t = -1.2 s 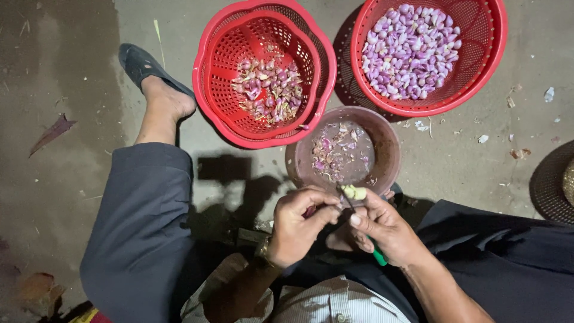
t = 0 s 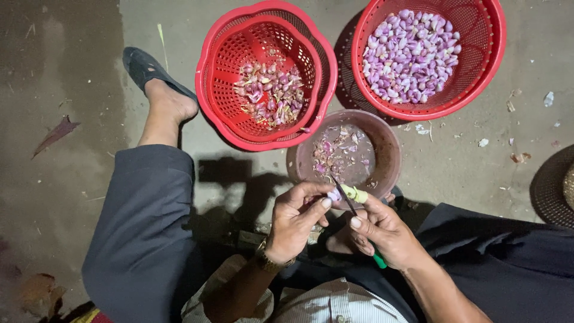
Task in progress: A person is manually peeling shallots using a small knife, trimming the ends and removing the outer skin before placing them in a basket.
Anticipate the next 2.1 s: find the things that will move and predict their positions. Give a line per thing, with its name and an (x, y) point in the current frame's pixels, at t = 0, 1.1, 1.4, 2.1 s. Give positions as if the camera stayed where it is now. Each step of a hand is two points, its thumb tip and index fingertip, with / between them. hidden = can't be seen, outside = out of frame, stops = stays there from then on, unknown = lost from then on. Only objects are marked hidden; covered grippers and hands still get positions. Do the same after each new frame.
small knife with green handle: (360, 224) (368, 207) (354, 222) (354, 224)
reddish unpeeled shallot: hidden (340, 181) (324, 188) (323, 194)
left hand: (329, 206)/(329, 187) (339, 180)/(340, 172) (321, 197)/(320, 183) (328, 207)/(324, 186)
right hand: (353, 221)/(338, 197) (359, 195)/(360, 165) (347, 216)/(336, 181) (352, 218)/(334, 187)

